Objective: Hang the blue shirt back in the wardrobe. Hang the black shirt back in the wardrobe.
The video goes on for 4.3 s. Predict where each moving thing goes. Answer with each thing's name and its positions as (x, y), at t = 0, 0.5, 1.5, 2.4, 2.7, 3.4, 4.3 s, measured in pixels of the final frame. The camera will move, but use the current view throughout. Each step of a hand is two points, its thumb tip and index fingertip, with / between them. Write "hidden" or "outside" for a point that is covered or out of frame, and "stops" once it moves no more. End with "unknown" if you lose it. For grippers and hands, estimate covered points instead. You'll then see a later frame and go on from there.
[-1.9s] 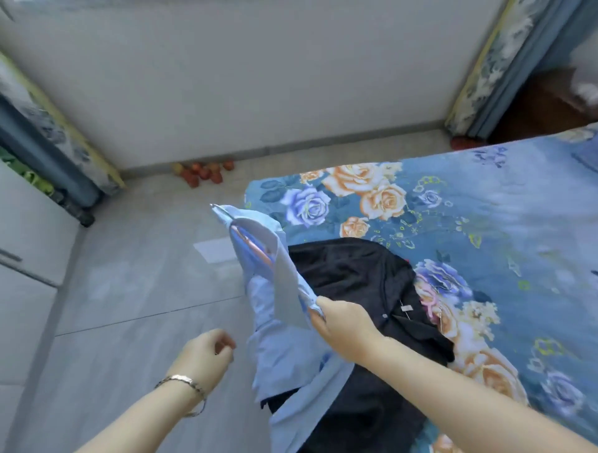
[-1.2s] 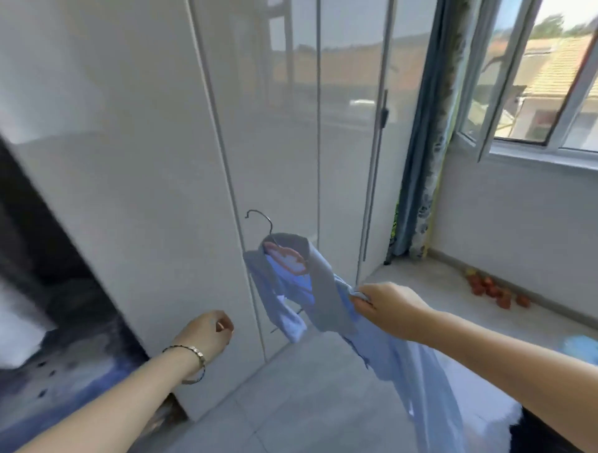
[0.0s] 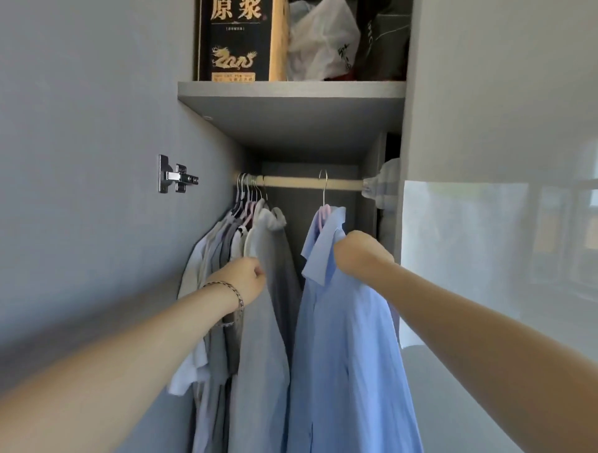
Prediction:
light blue shirt on hanger: (346, 350) (286, 281) (275, 350) stops
left hand: (262, 270)/(265, 279) (249, 213)/(247, 219) (311, 303)/(306, 312) unknown
right hand: (346, 248)/(345, 255) (288, 222)/(290, 225) (335, 358)/(336, 371) unknown

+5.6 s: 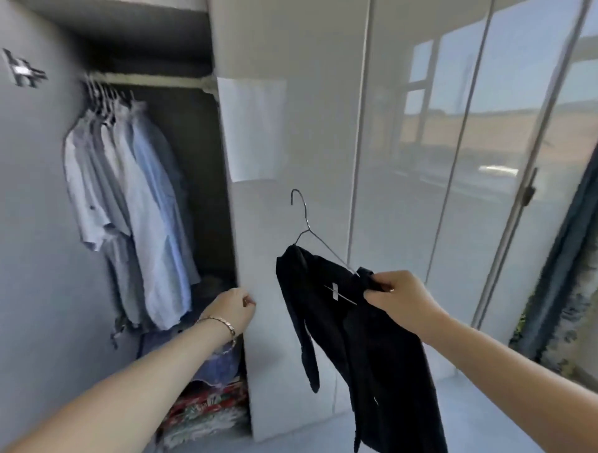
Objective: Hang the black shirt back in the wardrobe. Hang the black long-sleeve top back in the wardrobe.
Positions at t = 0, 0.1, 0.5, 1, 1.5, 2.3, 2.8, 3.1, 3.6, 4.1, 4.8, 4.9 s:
black button-up shirt on hanger: (374, 355) (327, 330) (211, 279) (199, 192) (189, 189) (170, 191) stops
left hand: (248, 304)/(257, 307) (202, 292)/(210, 296) (120, 229)/(128, 237) (125, 149)/(133, 150) (107, 126)/(115, 127) (195, 197)/(202, 202) (450, 340)/(445, 347) outside outside outside outside outside
right hand: (368, 296)/(366, 303) (323, 268)/(320, 269) (223, 196)/(220, 195) (186, 122)/(182, 121) (151, 116)/(151, 115) (236, 232)/(236, 240) (537, 435)/(528, 441) outside unknown

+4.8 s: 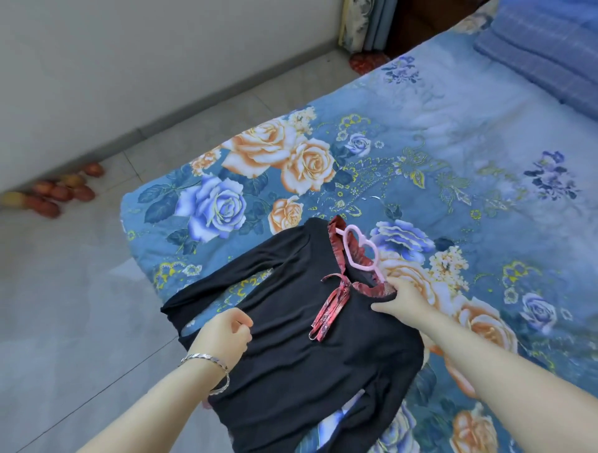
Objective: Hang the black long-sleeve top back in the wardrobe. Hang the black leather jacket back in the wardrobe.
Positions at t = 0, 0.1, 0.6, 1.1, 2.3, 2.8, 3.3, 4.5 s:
black long-sleeve top with red collar: (308, 341) (298, 346) outside hidden hidden hidden hidden hidden
left hand: (240, 327)/(254, 327) (214, 348)/(230, 348) unknown
right hand: (371, 308)/(369, 292) (342, 313)/(347, 295) unknown

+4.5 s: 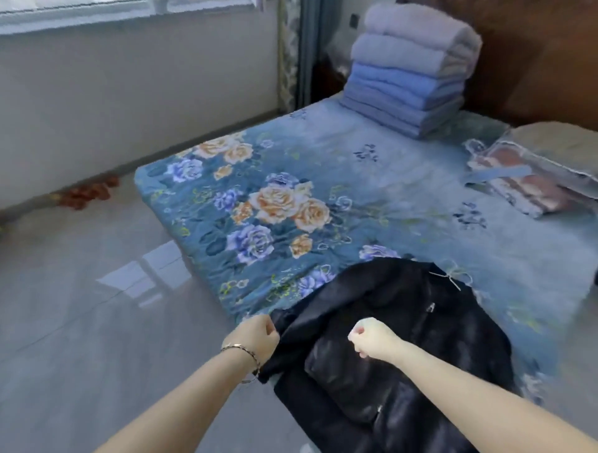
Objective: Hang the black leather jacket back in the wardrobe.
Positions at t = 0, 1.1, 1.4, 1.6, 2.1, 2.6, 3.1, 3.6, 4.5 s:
black leather jacket on hanger: (402, 364) (407, 345) (417, 326) (425, 312) (391, 411) hidden hidden hidden hidden
left hand: (269, 330)/(270, 337) (380, 308)/(385, 312) (377, 303)/(380, 307) (366, 293)/(369, 298) (184, 401)/(198, 403) unknown
right hand: (355, 337)/(355, 345) (458, 315)/(476, 316) (459, 303)/(462, 300) (443, 281)/(452, 292) (305, 317)/(316, 323) unknown

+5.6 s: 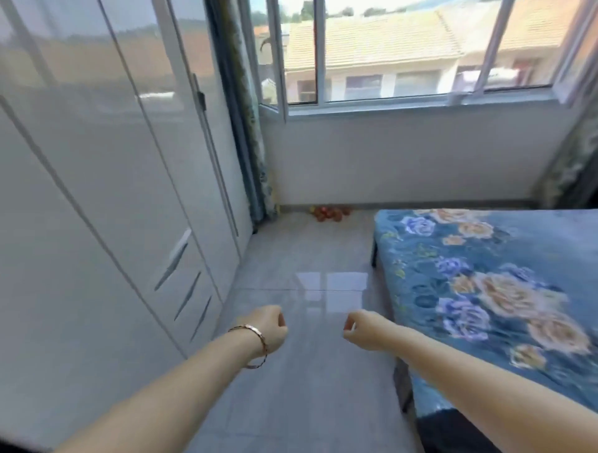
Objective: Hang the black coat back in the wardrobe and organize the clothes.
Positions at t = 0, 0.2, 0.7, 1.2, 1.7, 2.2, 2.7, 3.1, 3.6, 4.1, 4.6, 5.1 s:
black zip-up coat on hanger: (458, 434) (458, 434) (458, 434) outside outside outside outside (433, 371) (182, 323) (6, 324) outside outside
left hand: (280, 326)/(282, 331) (427, 352)/(429, 357) outside outside outside outside (515, 361)/(530, 370) (267, 340)/(278, 345) outside outside unknown
right hand: (346, 332)/(350, 337) (494, 390)/(496, 397) outside outside outside outside outside (368, 295)/(373, 304) (30, 263)/(56, 265) outside unknown

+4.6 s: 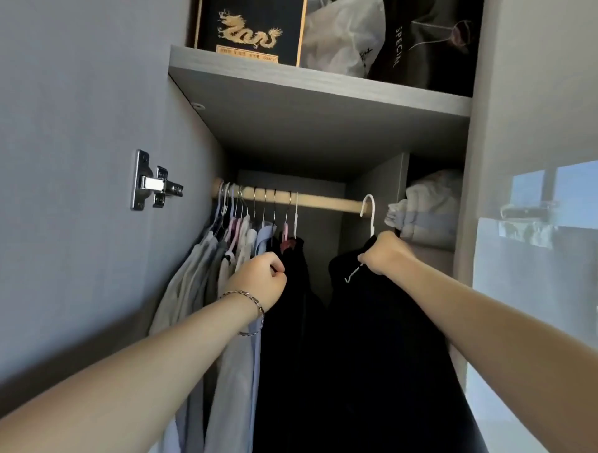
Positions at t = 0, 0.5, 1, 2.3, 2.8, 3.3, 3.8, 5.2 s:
black long-sleeve top with red collar: (283, 327) (283, 327) (283, 327) (283, 327) (283, 327) (301, 263) (321, 314) (348, 278)
black leather jacket on hanger: (301, 346) (301, 346) (301, 346) (304, 323) (334, 334) (327, 321) (352, 331) (352, 331)
black zip-up coat on hanger: (392, 360) (336, 303) (322, 329) (341, 335) (374, 338) (383, 287) stops
left hand: (278, 273)/(287, 274) (255, 243)/(268, 244) (276, 245)/(287, 242) (293, 283)/(296, 278) (362, 287)/(344, 285) (300, 280)/(303, 250) (281, 263)/(275, 248) (250, 270)/(255, 254)
right hand: (366, 255)/(374, 250) (314, 228)/(322, 230) (321, 291)/(330, 304) (334, 276)/(331, 276) (375, 276)/(380, 271) (352, 265)/(346, 258) (330, 265)/(331, 266) (247, 242)/(249, 245)

